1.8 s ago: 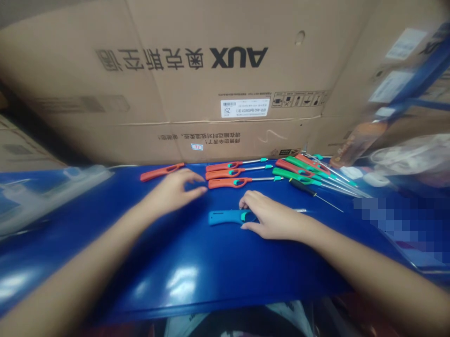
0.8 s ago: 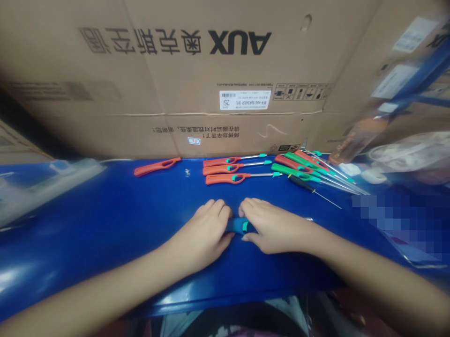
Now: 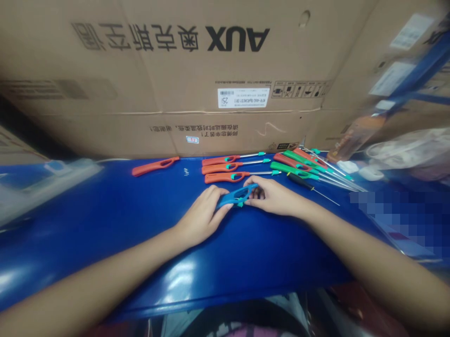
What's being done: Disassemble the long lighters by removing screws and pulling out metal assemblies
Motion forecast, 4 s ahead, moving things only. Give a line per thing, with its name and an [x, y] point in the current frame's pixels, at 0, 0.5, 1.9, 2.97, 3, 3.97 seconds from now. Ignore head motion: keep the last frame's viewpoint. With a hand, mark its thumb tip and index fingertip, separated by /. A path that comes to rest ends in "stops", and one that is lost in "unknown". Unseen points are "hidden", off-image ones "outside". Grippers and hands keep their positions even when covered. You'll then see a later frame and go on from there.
blue long lighter casing: [232, 198] [219, 181] [213, 184] [222, 200] stops
metal tube assembly with wires: [266, 200] [247, 192] [263, 171] [260, 195] [258, 192] [316, 152]
left hand: [232, 204]/[231, 199] [220, 191]/[219, 186] [233, 195]/[227, 192] [222, 213]/[223, 200] [221, 213]/[222, 199] [220, 206]/[227, 188]
right hand: [245, 204]/[244, 193] [250, 196]/[250, 198] [251, 182]/[259, 179] [243, 203]/[250, 199] [246, 201]/[252, 197] [308, 153]/[311, 142]

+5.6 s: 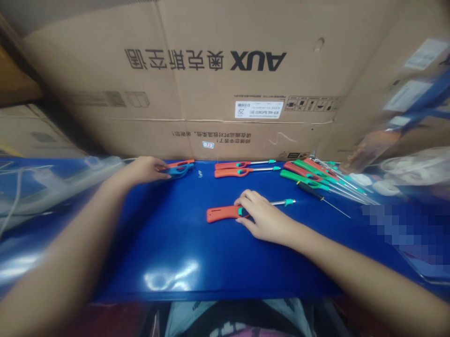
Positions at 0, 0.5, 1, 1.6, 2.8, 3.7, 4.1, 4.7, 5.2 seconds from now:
orange long lighter casing: [227, 213] [227, 213] [235, 221] [237, 222] [241, 227] [240, 197] [230, 196] [234, 197] [221, 177]
metal tube assembly with green tip: [279, 203] [279, 203] [292, 207] [296, 208] hidden [260, 196] [280, 197] [267, 191] [290, 172]
right hand: [239, 220]/[236, 210] [239, 220]/[236, 210] [250, 229]/[247, 216] [254, 231]/[249, 219] [249, 240]/[251, 229] [247, 202]/[252, 190] [253, 199]/[258, 205] [254, 190]/[261, 198] [280, 156]/[286, 173]

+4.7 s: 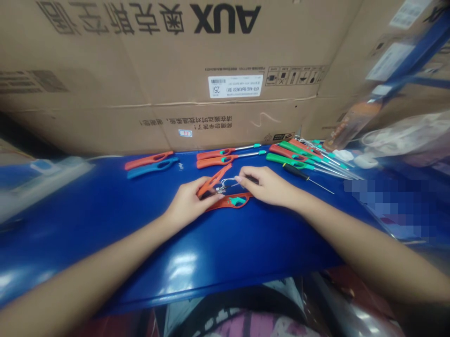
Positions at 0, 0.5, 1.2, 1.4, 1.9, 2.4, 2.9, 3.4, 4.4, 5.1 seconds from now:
orange long lighter casing: [217, 188] [198, 169] [214, 192] [217, 196] [214, 195] [212, 195] [216, 198] [146, 193] [143, 174] [143, 176]
orange long lighter casing: [215, 162] [215, 162] [215, 162] [215, 162] [215, 162] [215, 162] [215, 162] [212, 165] [214, 209] [226, 210]
metal tube assembly with green tip: [249, 179] [272, 155] [245, 194] [247, 196] [309, 139] [311, 139] hidden hidden hidden hidden
metal tube assembly with green tip: [247, 154] [247, 154] [247, 154] [247, 154] [247, 154] [247, 154] [247, 154] [248, 156] [277, 195] [288, 198]
left hand: [223, 195]/[218, 187] [217, 182]/[213, 178] [226, 206]/[221, 188] [223, 209]/[221, 192] [210, 204]/[211, 189] [211, 199]/[213, 191] [210, 205]/[215, 194] [133, 204]/[138, 199] [152, 175]/[157, 161] [220, 216]/[223, 211]
right hand: [237, 178]/[245, 186] [260, 138]/[268, 157] [238, 205]/[236, 196] [237, 207]/[239, 202] [299, 144]/[302, 140] [302, 143]/[306, 133] [278, 155]/[271, 145] [224, 179]/[219, 169] [230, 218]/[227, 204] [237, 219]/[235, 207]

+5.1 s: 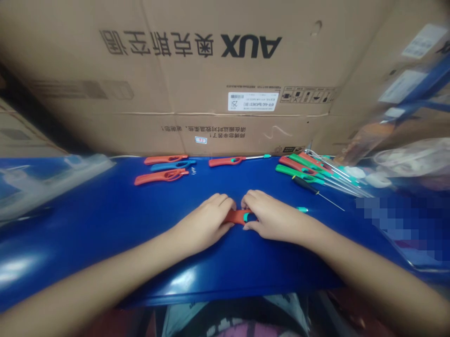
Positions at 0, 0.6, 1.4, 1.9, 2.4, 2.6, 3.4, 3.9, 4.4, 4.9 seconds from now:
orange long lighter casing: [236, 216] [244, 225] [239, 203] [237, 198] [226, 192] [228, 193] [212, 173] [213, 175] [237, 199] [231, 201]
metal tube assembly with green tip: [299, 210] hidden hidden [261, 199] [259, 195] [258, 191] [270, 176] [253, 227] [294, 156] [327, 152]
left hand: [231, 221]/[234, 217] [234, 228]/[237, 227] [241, 210]/[238, 203] [238, 204]/[236, 198] [231, 201]/[223, 197] [236, 202]/[230, 195] [234, 186]/[229, 184] [214, 193]/[221, 182] [237, 206]/[238, 190] [225, 208]/[223, 199]
right hand: [247, 226]/[245, 214] [251, 235]/[250, 224] [250, 207]/[250, 195] [251, 206]/[255, 204] [253, 197]/[256, 198] [251, 193]/[256, 195] [248, 187]/[263, 180] [234, 234]/[238, 220] [282, 158]/[287, 159] [318, 152]/[324, 152]

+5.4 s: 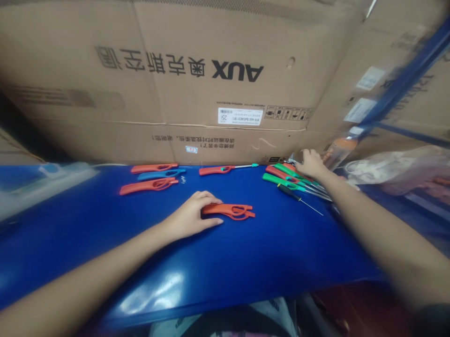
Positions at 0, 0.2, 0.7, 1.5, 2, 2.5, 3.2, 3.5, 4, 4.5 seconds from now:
orange long lighter casing: [224, 210] [224, 208] [217, 210] [148, 174] [136, 209] [136, 213] [145, 212] [145, 174] [159, 166] [160, 166]
red long lighter casing: [217, 170] [217, 170] [216, 171] [202, 230] [202, 232] [202, 232] [202, 231] [208, 233] [224, 237] [224, 226]
metal tube assembly with green tip: [243, 167] [243, 167] [249, 166] [257, 191] [265, 214] [262, 215] [263, 216] [262, 214] [281, 216] hidden
left hand: [222, 221]/[223, 205] [220, 213]/[222, 201] [206, 220]/[211, 213] [143, 183]/[145, 176] [121, 214]/[131, 204] [127, 221]/[134, 212] [134, 221]/[139, 212] [135, 186]/[136, 177] [152, 170]/[150, 163] [226, 235]/[226, 221]
right hand: [295, 164]/[300, 153] [279, 166]/[277, 155] [232, 178]/[227, 168] [233, 226]/[219, 220] [231, 230]/[217, 224] [216, 241]/[212, 225] [216, 241]/[212, 225] [222, 240]/[219, 226] [241, 245]/[237, 232] [236, 239]/[237, 226]

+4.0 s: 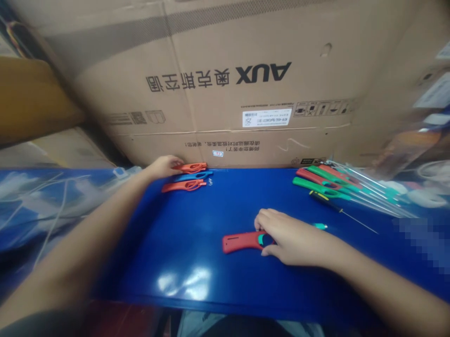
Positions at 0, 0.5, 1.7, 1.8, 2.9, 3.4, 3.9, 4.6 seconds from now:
red long lighter casing: [247, 242] [247, 230] [240, 201] [240, 196] [231, 195] [237, 197] [241, 212] [236, 215]
metal tube assembly with green tip: [314, 227] hidden [282, 231] [283, 228] [297, 180] [253, 221] [266, 215] [342, 160]
left hand: [185, 173]/[184, 166] [249, 239]/[250, 225] [241, 204]/[241, 201] [240, 202]/[240, 200] [238, 205]/[230, 203] [254, 222]/[253, 212] [247, 228]/[243, 213] [235, 227]/[240, 208]
right hand: [265, 253]/[261, 238] [260, 245]/[262, 232] [256, 220]/[259, 217] [259, 220]/[260, 219] [278, 177]/[286, 184] [240, 236]/[242, 209] [260, 220]/[263, 215] [329, 162]/[336, 163]

